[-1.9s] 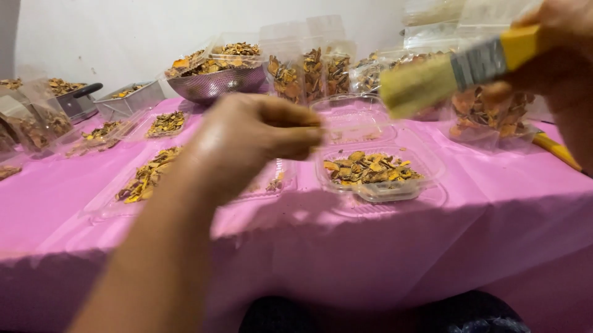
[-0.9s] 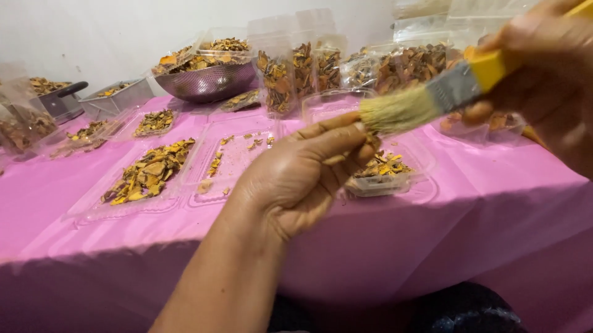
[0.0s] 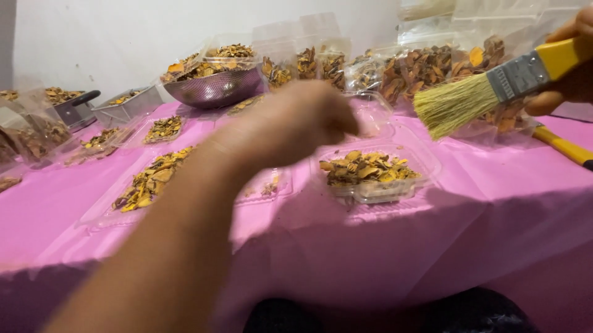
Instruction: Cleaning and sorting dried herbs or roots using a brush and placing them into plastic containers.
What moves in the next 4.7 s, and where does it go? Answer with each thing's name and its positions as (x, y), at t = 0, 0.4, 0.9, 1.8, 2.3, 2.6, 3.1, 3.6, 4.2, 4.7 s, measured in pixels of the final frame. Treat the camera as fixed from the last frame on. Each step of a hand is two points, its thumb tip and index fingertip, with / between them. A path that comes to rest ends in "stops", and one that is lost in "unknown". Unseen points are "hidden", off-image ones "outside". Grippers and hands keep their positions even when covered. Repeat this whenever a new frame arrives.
yellow-handled paintbrush: (523, 75) (511, 82) (512, 87) (512, 86) (526, 78) (544, 74) (560, 69) (558, 73) (561, 73) (564, 76)
left hand: (340, 136)/(355, 136) (205, 191)/(222, 169) (203, 189)/(217, 184) (200, 185)/(215, 179) (201, 178)/(214, 181) (196, 175)/(205, 183) (195, 173)/(209, 186) (194, 173)/(209, 184) (199, 173)/(210, 182) (196, 182)/(210, 181)
right hand: (573, 12)/(544, 41) (554, 32)/(530, 53) (552, 48)/(534, 56) (570, 30)/(569, 39) (590, 22)/(578, 37) outside outside outside outside outside

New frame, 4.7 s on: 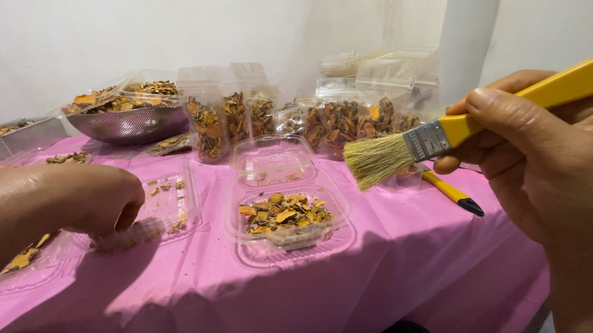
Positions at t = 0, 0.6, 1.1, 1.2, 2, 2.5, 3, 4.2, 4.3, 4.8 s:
yellow-handled paintbrush: (440, 136) (440, 136) (443, 136) (444, 136) (444, 137) (440, 135) (437, 136) (407, 79) (387, 80) (231, 89)
small dried root slice: hidden hidden hidden hidden hidden hidden (113, 212) (174, 145) (190, 144) (180, 141)
left hand: (96, 233)/(116, 231) (103, 229)/(121, 227) (94, 222)/(122, 230) (96, 222)/(122, 231) (101, 211)/(123, 221) (102, 208)/(114, 213) (107, 205)/(117, 208) (168, 142)/(168, 128) (180, 139)/(181, 127) (175, 138)/(172, 136)
right hand: (479, 96)/(466, 109) (481, 97)/(467, 109) (483, 98)/(470, 110) (483, 98)/(470, 109) (484, 99)/(470, 111) (482, 95)/(465, 109) (480, 96)/(463, 108) (447, 56)/(429, 61) (425, 57)/(400, 66) (240, 71)/(249, 81)

